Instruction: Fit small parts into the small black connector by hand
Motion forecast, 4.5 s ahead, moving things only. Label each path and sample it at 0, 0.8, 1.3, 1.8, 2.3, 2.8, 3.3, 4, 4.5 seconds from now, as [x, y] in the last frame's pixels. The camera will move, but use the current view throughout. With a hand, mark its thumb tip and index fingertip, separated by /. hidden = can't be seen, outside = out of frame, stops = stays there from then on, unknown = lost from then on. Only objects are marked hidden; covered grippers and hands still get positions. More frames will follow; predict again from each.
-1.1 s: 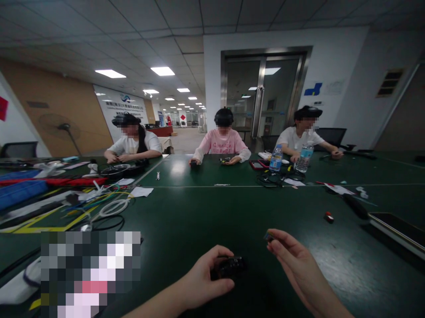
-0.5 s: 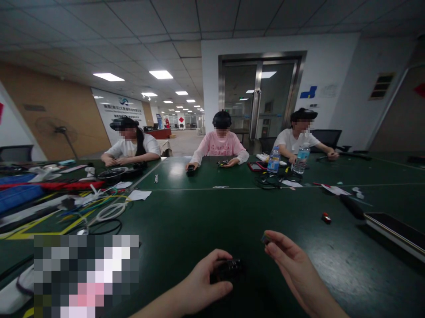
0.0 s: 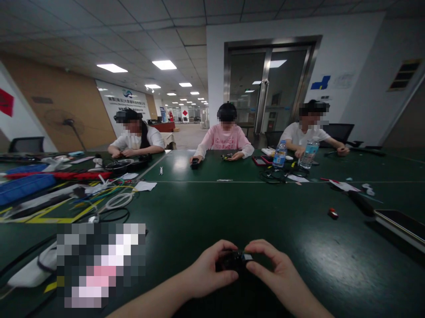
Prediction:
small dark metallic insert: [247, 257] [240, 263] [238, 258] [238, 258] [240, 253] hidden hidden hidden hidden
left hand: [236, 280]/[238, 254] [236, 279]/[236, 252] [233, 274]/[235, 247] [232, 272]/[236, 244] [232, 270]/[242, 262] [231, 272]/[246, 266] [232, 273]/[246, 268] [232, 275]/[243, 268] [230, 276]/[243, 261]
right hand: [247, 264]/[243, 255] [244, 275]/[236, 258] [248, 269]/[240, 254] [248, 267]/[241, 254] [248, 267]/[240, 253] [248, 272]/[239, 252] stops

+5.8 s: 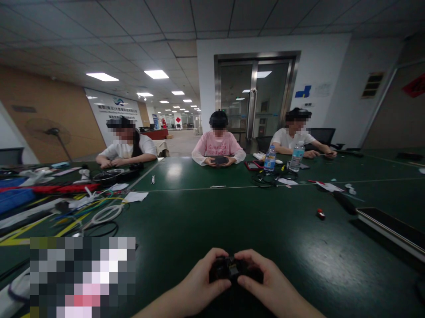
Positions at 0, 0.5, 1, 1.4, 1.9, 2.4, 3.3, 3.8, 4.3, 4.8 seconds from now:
left hand: [227, 287]/[230, 261] [226, 286]/[230, 260] [227, 286]/[230, 261] [227, 287]/[229, 261] [228, 283]/[226, 254] [228, 282]/[226, 256] [228, 282]/[227, 260] [228, 286]/[227, 253] [227, 285]/[229, 256] [229, 288]/[229, 260]
right hand: [241, 280]/[232, 261] [240, 280]/[231, 262] [237, 279]/[228, 269] [239, 281]/[230, 265] [242, 275]/[233, 257] [242, 275]/[234, 256] [241, 276]/[233, 254] [241, 276]/[233, 254] [241, 277]/[232, 255] [238, 283]/[231, 271]

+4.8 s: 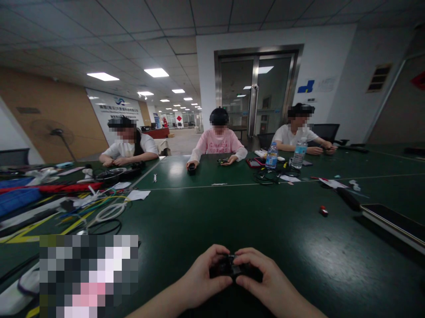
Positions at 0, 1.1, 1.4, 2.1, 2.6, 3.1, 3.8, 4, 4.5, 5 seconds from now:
small dark metallic insert: [236, 269] [235, 269] [236, 270] [235, 271] [242, 260] [256, 236] [268, 227] [266, 228] stops
right hand: [240, 279]/[232, 267] [241, 281]/[232, 269] [240, 280]/[231, 268] [241, 282]/[232, 269] [242, 265]/[238, 257] [256, 241]/[254, 232] [270, 231]/[267, 223] [268, 232]/[266, 224] [266, 233]/[264, 226] [265, 234]/[263, 226]

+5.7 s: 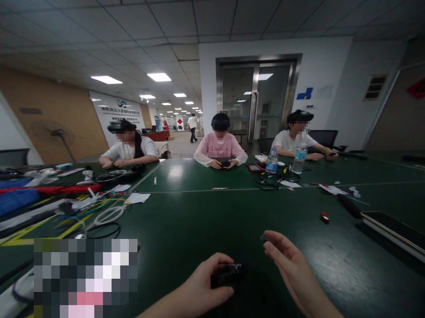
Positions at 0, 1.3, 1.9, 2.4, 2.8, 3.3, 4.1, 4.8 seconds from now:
small dark metallic insert: [264, 238] [238, 273] [237, 275] [237, 270] [236, 269] [237, 271] [237, 272] [251, 253]
left hand: [231, 296]/[235, 266] [231, 292]/[233, 263] [232, 291]/[233, 264] [226, 284]/[231, 255] stops
right hand: [266, 242]/[264, 233] [241, 278]/[235, 269] [243, 289]/[232, 269] [247, 280]/[237, 259] [248, 279]/[237, 262] [244, 281]/[234, 269] [242, 281]/[235, 270] [254, 258]/[249, 249]

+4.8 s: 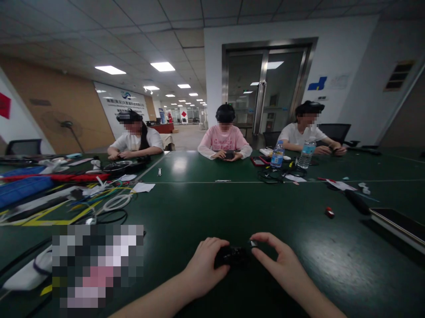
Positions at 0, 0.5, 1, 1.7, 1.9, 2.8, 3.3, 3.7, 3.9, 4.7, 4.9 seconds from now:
small dark metallic insert: [252, 243] [278, 224] [280, 222] [272, 225] [271, 226] [239, 263] [238, 262] [239, 260] [239, 259] [238, 262] [237, 262]
left hand: [225, 268]/[230, 246] [224, 270]/[230, 248] [225, 270]/[229, 245] [228, 276]/[233, 252] [229, 275]/[233, 250] [231, 275]/[234, 250] [232, 275]/[234, 251] [231, 274]/[234, 248] [232, 278]/[233, 243] [233, 280]/[235, 247] [234, 279]/[235, 253]
right hand: [255, 248]/[250, 239] [277, 228]/[277, 219] [281, 224]/[281, 218] [275, 229]/[273, 221] [274, 230]/[271, 220] [243, 269]/[236, 259] [245, 275]/[235, 255] [245, 270]/[236, 254] [244, 270]/[237, 263] [243, 273]/[235, 268] [243, 272]/[233, 266]

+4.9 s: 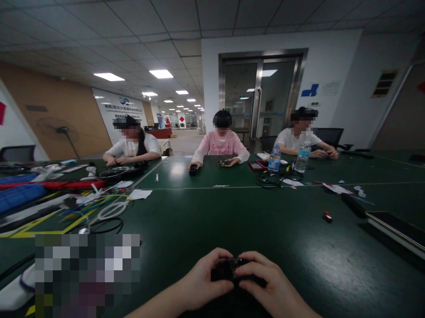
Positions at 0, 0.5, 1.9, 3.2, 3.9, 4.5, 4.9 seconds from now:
small black connector: [228, 269] [227, 270] [227, 270] [231, 268] [235, 262] stops
small dark metallic insert: [236, 272] [235, 274] [236, 274] [239, 267] [240, 264] stops
left hand: [233, 291]/[234, 262] [232, 291]/[235, 263] [230, 290]/[235, 261] [223, 289]/[230, 245] [122, 268]/[116, 258] [115, 262]/[105, 253] unknown
right hand: [243, 282]/[233, 277] [242, 282]/[233, 271] [243, 284]/[234, 270] [244, 275]/[237, 254] [245, 271]/[241, 252] stops

